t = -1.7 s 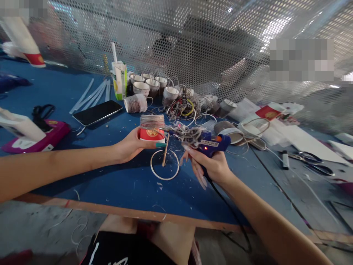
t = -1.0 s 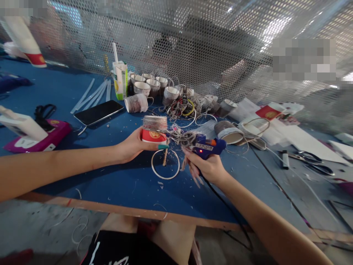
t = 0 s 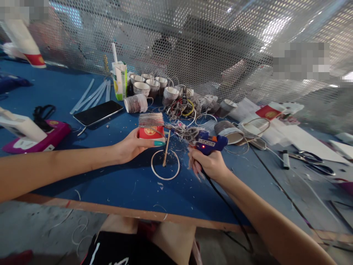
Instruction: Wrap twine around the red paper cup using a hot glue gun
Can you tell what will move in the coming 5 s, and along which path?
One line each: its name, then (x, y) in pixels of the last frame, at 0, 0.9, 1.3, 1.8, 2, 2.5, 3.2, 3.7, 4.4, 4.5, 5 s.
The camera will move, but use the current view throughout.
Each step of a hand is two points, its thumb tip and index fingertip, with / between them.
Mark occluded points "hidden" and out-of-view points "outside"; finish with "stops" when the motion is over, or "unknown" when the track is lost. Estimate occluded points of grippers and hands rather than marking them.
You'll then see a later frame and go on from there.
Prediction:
red paper cup wrapped with twine: (151, 129) (157, 134) (157, 135) (156, 134) (157, 135) (157, 136) (157, 136) (157, 137) (157, 132) stops
blue hot glue gun: (206, 141) (185, 145) (185, 145) (185, 145) (185, 145) (185, 145) (185, 145) (185, 145) (184, 147) (186, 142) (215, 139)
left hand: (159, 143)/(158, 130) (165, 149)/(152, 128) (165, 151)/(153, 129) (164, 149)/(155, 128) (163, 150)/(157, 129) (163, 154)/(160, 131) (162, 154)/(161, 131) (158, 154)/(164, 134) (157, 150)/(164, 132) (156, 149)/(165, 133) (156, 152)/(165, 138)
right hand: (182, 148)/(199, 166) (185, 157)/(191, 145) (178, 170)/(177, 164) (200, 141)/(197, 150) (189, 151)/(188, 154) (194, 154)/(187, 154) (203, 141)/(193, 155) (206, 138)/(197, 153) (182, 154)/(189, 144) (184, 150)/(191, 143) (201, 137)/(205, 137)

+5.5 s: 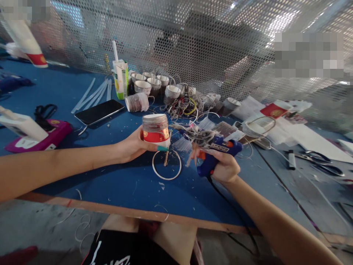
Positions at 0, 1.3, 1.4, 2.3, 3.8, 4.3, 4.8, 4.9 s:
blue hot glue gun: (214, 147) (206, 151) (207, 151) (192, 141) (187, 146) stops
right hand: (205, 147)/(197, 155) (190, 152)/(192, 160) (190, 152)/(192, 160) (182, 142)/(197, 133) (204, 140)/(190, 140) (199, 143)/(187, 143) (197, 154)/(186, 149) (198, 147)/(187, 145)

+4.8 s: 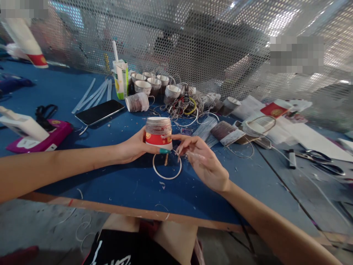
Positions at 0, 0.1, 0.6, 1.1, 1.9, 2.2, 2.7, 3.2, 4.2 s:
red paper cup wrapped with twine: (159, 135) (159, 135) (159, 135) (160, 136) (151, 126) (151, 124) (157, 125) stops
left hand: (164, 152)/(162, 130) (164, 152)/(162, 130) (164, 153)/(162, 130) (164, 154)/(163, 132) (155, 140)/(141, 111) (153, 137)/(138, 110) (155, 138)/(141, 110) (145, 129)/(134, 104) (173, 91)/(172, 84)
right hand: (197, 154)/(186, 149) (199, 147)/(188, 144) (193, 149)/(184, 152) (192, 153)/(184, 152) (226, 116)/(217, 137) (236, 114)/(227, 128) (224, 115)/(221, 126) (203, 127)/(210, 134) (203, 95)/(206, 92)

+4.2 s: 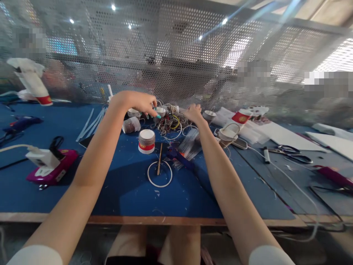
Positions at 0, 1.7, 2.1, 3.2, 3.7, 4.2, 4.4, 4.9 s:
scissors with yellow and red handles: (171, 121) (160, 92) (160, 92) (137, 130) stops
left hand: (156, 115)/(155, 109) (167, 94)/(167, 92) (162, 94)/(164, 92) (143, 133)/(143, 130) unknown
right hand: (183, 113)/(185, 110) (169, 95)/(173, 94) (170, 109)/(175, 109) (217, 94)/(215, 94) (193, 104)/(194, 96) (187, 102)/(184, 108) (172, 119)/(177, 122) (175, 119)/(176, 123)

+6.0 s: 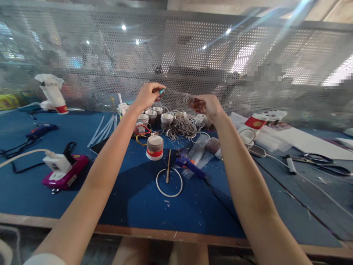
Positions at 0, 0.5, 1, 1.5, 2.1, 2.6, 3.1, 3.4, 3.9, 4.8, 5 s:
right hand: (193, 96)/(192, 101) (201, 96)/(203, 100) (194, 99)/(197, 104) (182, 104)/(183, 106) (188, 110)/(189, 118) (195, 117)/(196, 124) unknown

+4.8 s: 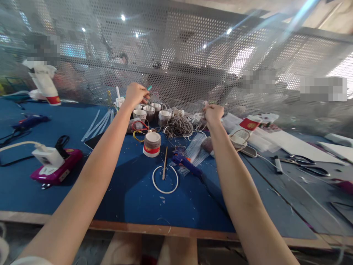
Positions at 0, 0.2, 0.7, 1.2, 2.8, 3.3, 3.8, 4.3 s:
left hand: (150, 90)/(149, 93) (138, 82)/(138, 88) (163, 115)/(169, 108) (177, 116)/(185, 105) (152, 115)/(156, 112) (173, 116)/(174, 108) (171, 112)/(171, 115) (167, 114)/(168, 117)
right hand: (205, 102)/(201, 109) (213, 104)/(207, 110) (182, 97)/(186, 108) (173, 99)/(181, 108) (207, 93)/(204, 105) (177, 99)/(183, 110) (177, 101)/(184, 112) (183, 102)/(183, 109)

